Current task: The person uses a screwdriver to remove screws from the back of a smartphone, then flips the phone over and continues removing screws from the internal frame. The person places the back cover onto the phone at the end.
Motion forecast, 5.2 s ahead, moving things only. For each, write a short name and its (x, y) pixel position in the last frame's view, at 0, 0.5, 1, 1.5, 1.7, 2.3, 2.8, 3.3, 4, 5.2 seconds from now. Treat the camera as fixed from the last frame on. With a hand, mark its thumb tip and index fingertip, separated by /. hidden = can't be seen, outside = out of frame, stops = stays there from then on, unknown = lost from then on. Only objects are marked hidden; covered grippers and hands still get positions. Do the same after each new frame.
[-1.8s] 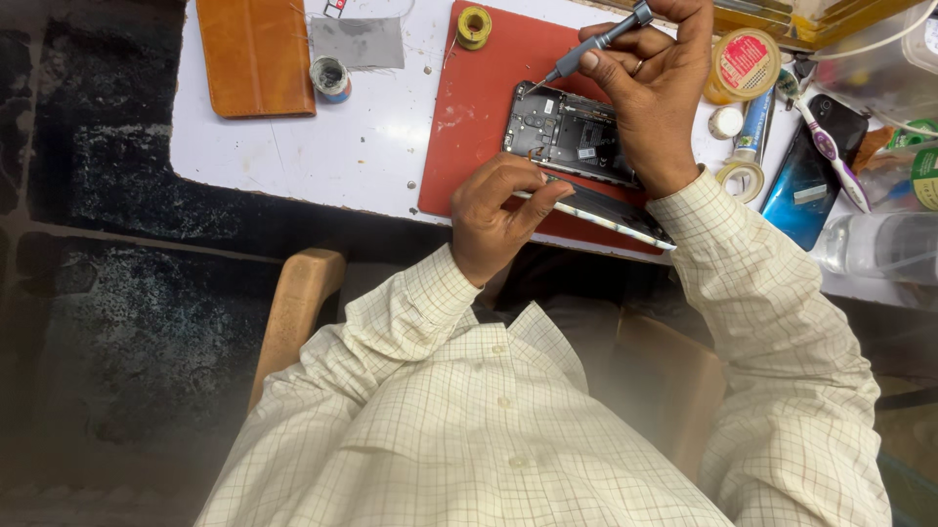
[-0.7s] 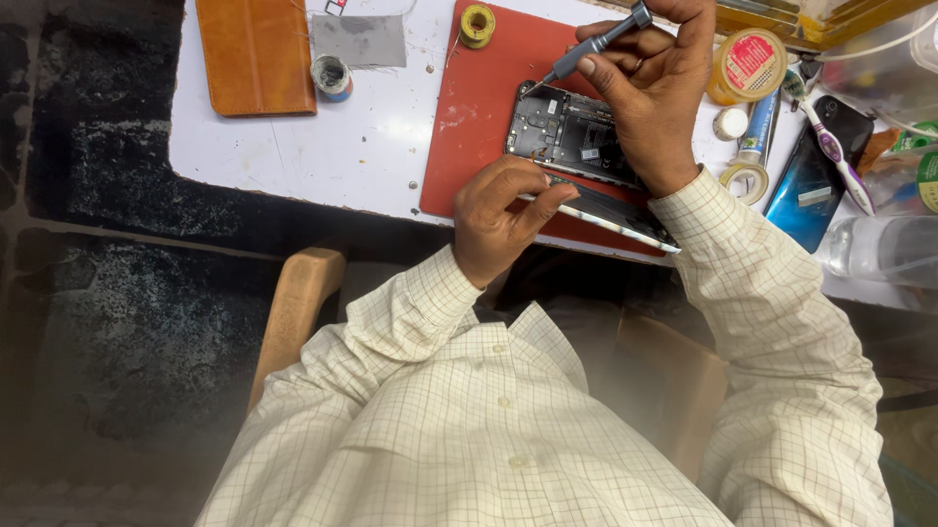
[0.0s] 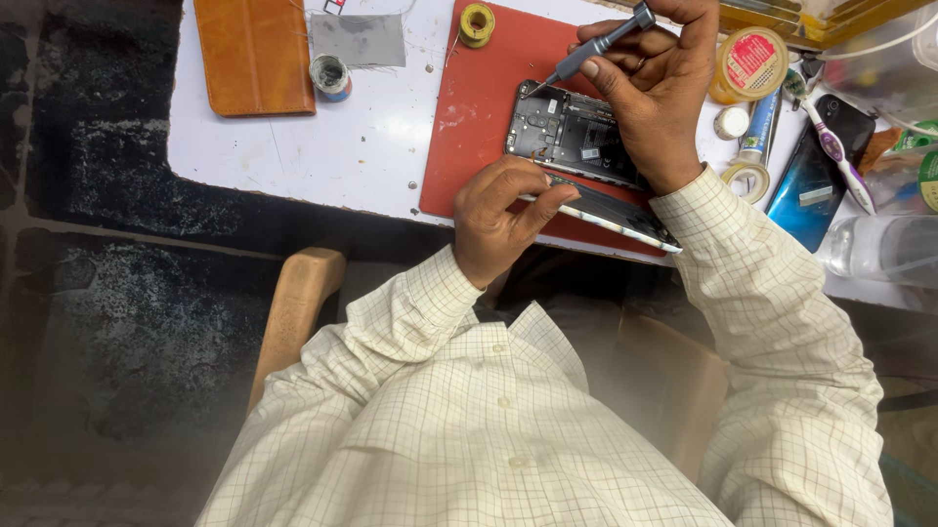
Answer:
grey precision screwdriver: (591, 50) (584, 56) (586, 53) (584, 54) (582, 55) (577, 60) (576, 60) (576, 59) (561, 58) (552, 60)
right hand: (586, 56)/(642, 3) (575, 69)/(633, 16) (578, 64)/(637, 14) (578, 65)/(636, 17) (576, 69)/(635, 18) (564, 81)/(621, 19) (563, 79)/(618, 23) (563, 80)/(620, 24) (555, 74)/(593, 14) (553, 85)/(580, 30)

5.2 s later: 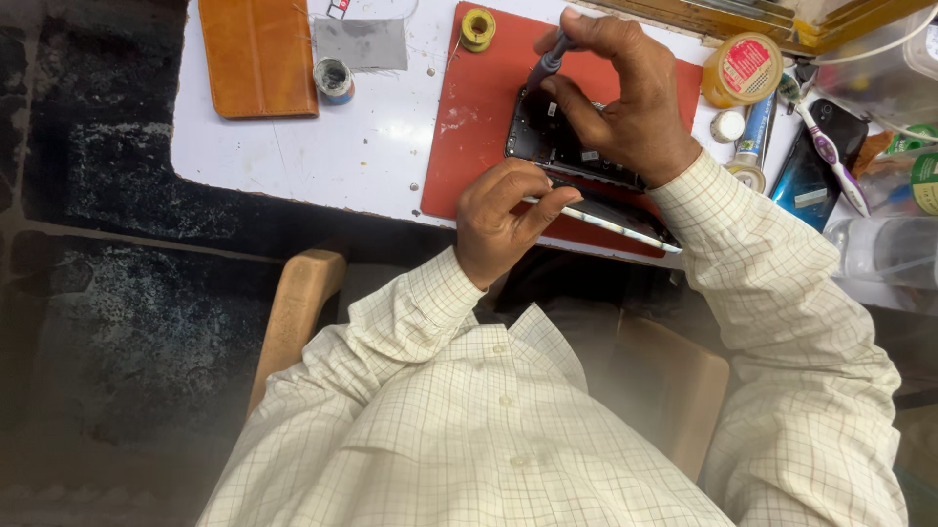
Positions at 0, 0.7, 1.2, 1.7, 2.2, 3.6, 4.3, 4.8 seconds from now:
grey precision screwdriver: (550, 63) (548, 63) (544, 60) (553, 53) (584, 31) (611, 94) (613, 94) (629, 102)
left hand: (576, 198)/(544, 193) (576, 199)/(544, 195) (577, 200)/(544, 193) (577, 200)/(547, 193) (569, 192)/(548, 183) (552, 170)/(543, 158) stops
right hand: (551, 88)/(577, 33) (543, 99)/(572, 30) (536, 88)/(562, 18) (540, 78)/(581, 19) (572, 46)/(623, 6) (615, 79)/(663, 25) (615, 80)/(675, 22) (618, 112)/(707, 53)

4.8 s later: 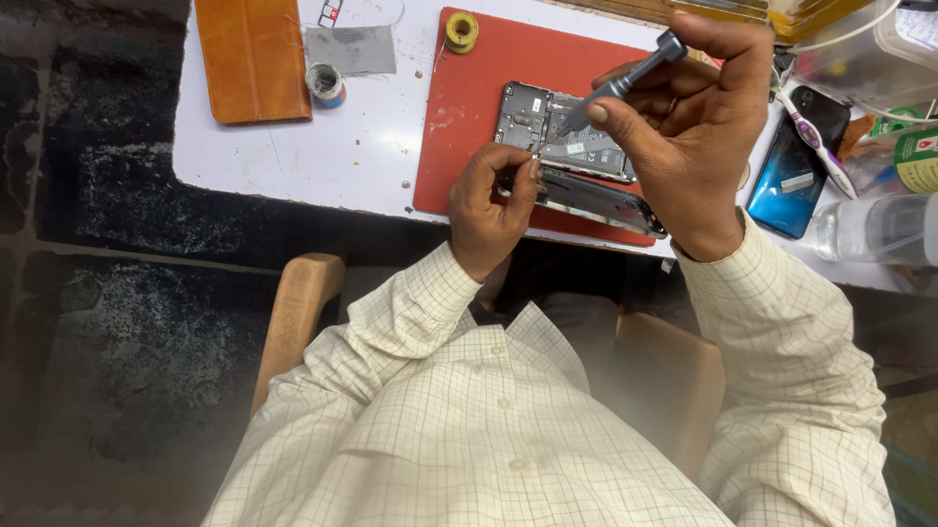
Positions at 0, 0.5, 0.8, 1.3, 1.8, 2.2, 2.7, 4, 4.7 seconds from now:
grey precision screwdriver: (605, 95) (605, 100) (607, 99) (607, 113) (607, 113) (609, 113) (608, 120) (567, 46) (566, 47)
right hand: (596, 105)/(677, 44) (594, 107)/(677, 53) (596, 106)/(682, 50) (601, 125)/(686, 74) (603, 126)/(687, 74) (602, 130)/(686, 74) (599, 142)/(688, 76) (554, 61)/(609, 10) (563, 57)/(617, 4)

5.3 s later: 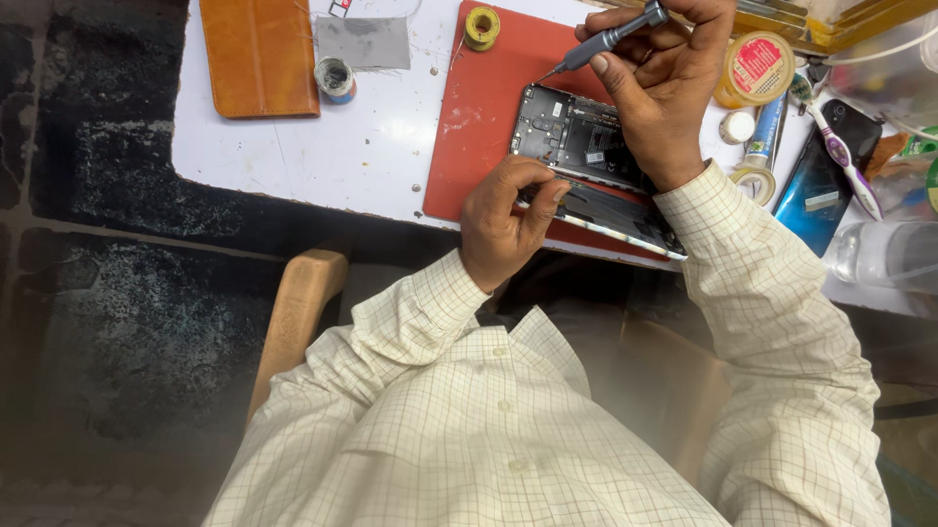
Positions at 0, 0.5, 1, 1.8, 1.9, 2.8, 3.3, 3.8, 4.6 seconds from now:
grey precision screwdriver: (598, 45) (597, 47) (597, 47) (564, 45) stops
right hand: (594, 54)/(658, 9) (592, 57)/(656, 6) (590, 56)/(654, 12) (569, 58)/(591, 9) (556, 56)/(589, 1) (546, 68)/(586, 5) (554, 75)/(586, 9) (556, 67)/(587, 9) (563, 71)/(601, 14)

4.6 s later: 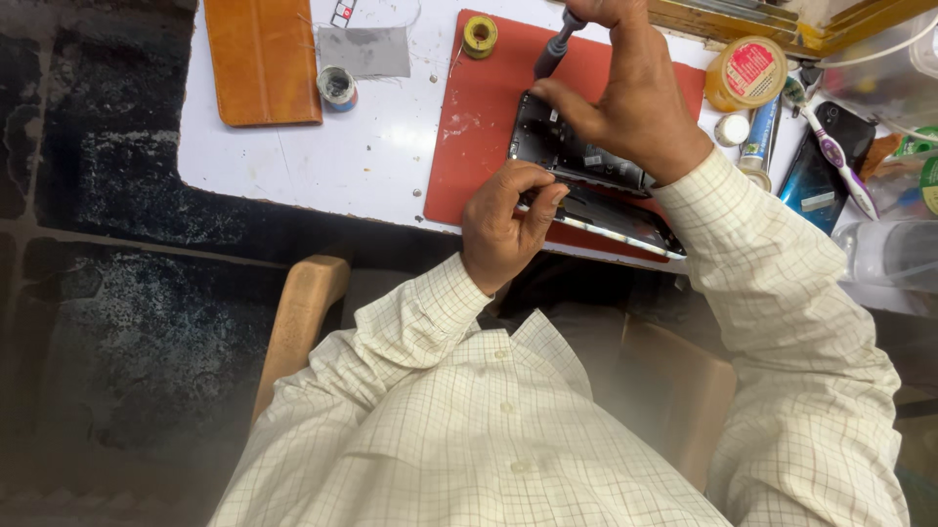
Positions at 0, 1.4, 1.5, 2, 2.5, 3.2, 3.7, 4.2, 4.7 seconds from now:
grey precision screwdriver: (555, 50) (550, 46) (549, 48) (781, 57) (760, 153) (714, 173) stops
phone back cover with blue-green pattern: (605, 221) (603, 218) (603, 219) (598, 209) (602, 219) (601, 224) (586, 212) (609, 200) (632, 164)
left hand: (564, 187)/(547, 178) (562, 186)/(545, 179) (564, 187)/(545, 177) (556, 184)/(519, 160) (555, 207)/(528, 168) (536, 204)/(542, 157) (525, 141)/(523, 129) (505, 163)/(507, 148) (535, 122)/(525, 113)
right hand: (556, 76)/(590, 20) (545, 71)/(570, 14) (548, 68)/(567, 17) (738, 91)/(827, 54) (736, 155)/(753, 170) (630, 260)/(666, 236) (643, 241)/(642, 235) (660, 227)/(673, 218) (682, 191)/(695, 170)

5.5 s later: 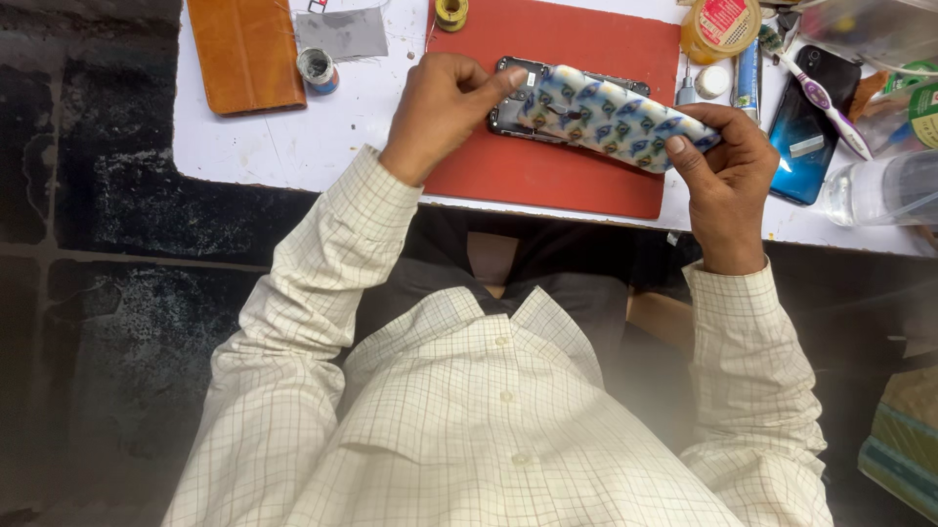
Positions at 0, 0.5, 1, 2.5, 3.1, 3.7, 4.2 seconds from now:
phone back cover with blue-green pattern: (613, 119) (617, 122) (607, 115) (590, 100) (592, 102) (590, 103) (583, 101)
left hand: (515, 79)/(484, 114) (506, 103)/(500, 98) (504, 113)/(504, 103) (492, 124)/(493, 112) (520, 175)/(494, 116) (528, 184)/(502, 129) (536, 189)/(503, 130)
right hand: (667, 136)/(679, 114) (669, 141)/(680, 116) (669, 121)/(674, 90) (612, 154)/(637, 67) (617, 151)/(637, 68) (613, 155)/(632, 75) (605, 162)/(629, 74)

